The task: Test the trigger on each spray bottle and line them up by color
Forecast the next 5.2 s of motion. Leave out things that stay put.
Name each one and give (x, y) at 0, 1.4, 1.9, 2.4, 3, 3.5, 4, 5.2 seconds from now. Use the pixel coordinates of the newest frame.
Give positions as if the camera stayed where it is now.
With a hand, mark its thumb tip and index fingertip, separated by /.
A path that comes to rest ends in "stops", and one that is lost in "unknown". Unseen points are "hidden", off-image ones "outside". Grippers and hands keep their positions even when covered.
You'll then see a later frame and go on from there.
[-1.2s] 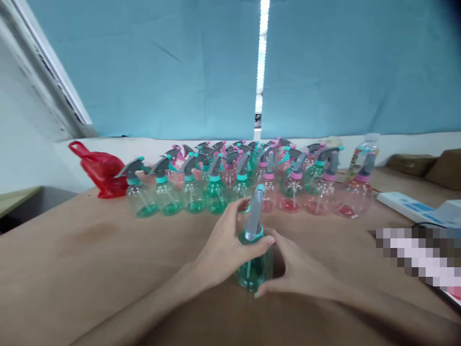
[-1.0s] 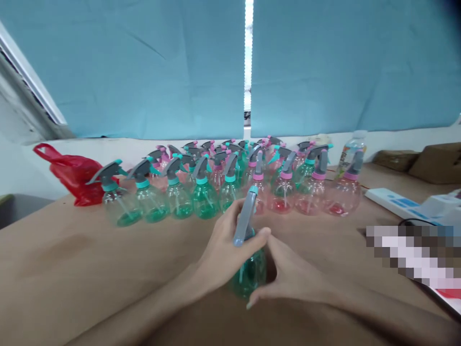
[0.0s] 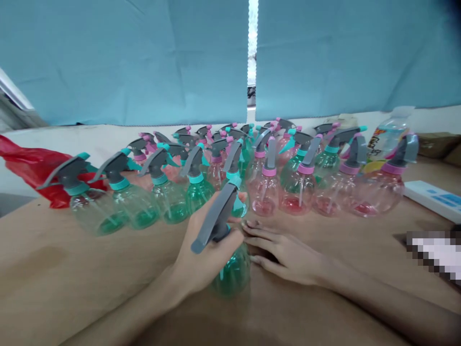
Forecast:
left hand: (238, 227)/(244, 194) (239, 228)/(253, 196) (235, 227)/(241, 197) (236, 230)/(249, 195) (237, 230)/(251, 195) (233, 228)/(240, 220) (237, 223)/(244, 194) (238, 224)/(245, 194)

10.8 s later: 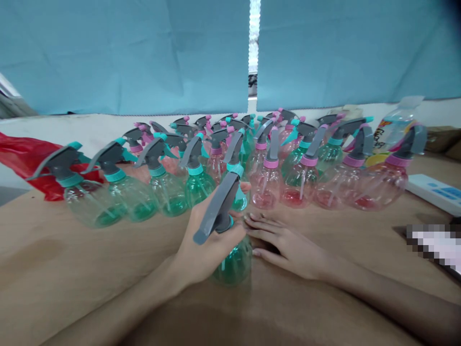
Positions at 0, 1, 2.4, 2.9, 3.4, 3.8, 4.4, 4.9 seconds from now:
green spray bottle with grey trigger head: (230, 239) (226, 241) outside (60, 214) (54, 214) (48, 215) (44, 202) (44, 202)
green spray bottle with grey trigger head: (86, 193) (86, 193) (86, 193) (86, 193) (91, 206) (80, 215) outside (215, 341)
left hand: (240, 220)/(251, 194) (237, 222)/(242, 184) outside (36, 203)/(34, 195) unknown
right hand: (253, 256)/(242, 232) (259, 259)/(240, 228) (3, 277)/(57, 226) (45, 224)/(81, 183) (63, 212)/(81, 201) (48, 225)/(73, 210) outside (248, 341)/(233, 274)

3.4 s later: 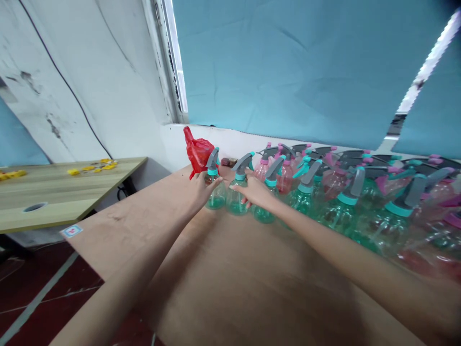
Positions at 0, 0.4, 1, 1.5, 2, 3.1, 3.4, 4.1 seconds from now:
green spray bottle with grey trigger head: (211, 185) (213, 185) (215, 175) stops
green spray bottle with grey trigger head: (239, 188) (237, 193) (322, 327) outside outside hidden hidden outside
right hand: (231, 187)/(234, 183) (229, 193)/(233, 188) outside/(305, 296) outside outside/(457, 305) outside outside outside

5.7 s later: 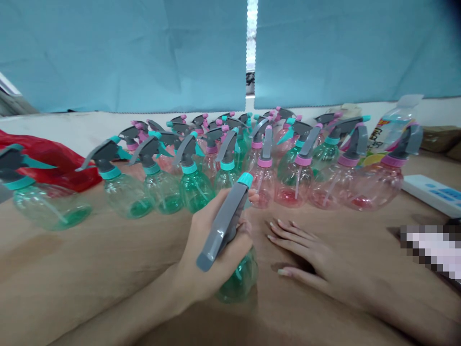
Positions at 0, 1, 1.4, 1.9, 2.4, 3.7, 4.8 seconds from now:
left hand: (246, 228)/(253, 211) (239, 228)/(251, 212) (245, 222)/(253, 204) (246, 223)/(257, 199) (246, 224)/(255, 202) (240, 229)/(247, 227) (244, 224)/(250, 211)

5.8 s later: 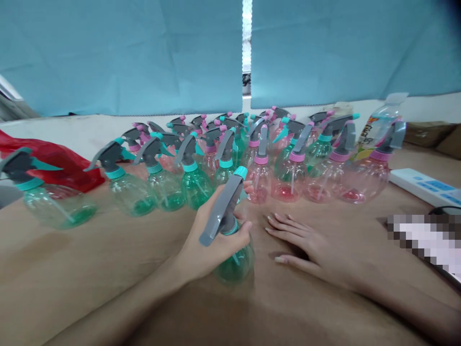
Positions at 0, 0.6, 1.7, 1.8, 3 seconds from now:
left hand: (247, 220)/(251, 187) (243, 224)/(245, 206) (241, 215)/(244, 183) (241, 216)/(243, 183) (246, 216)/(245, 187)

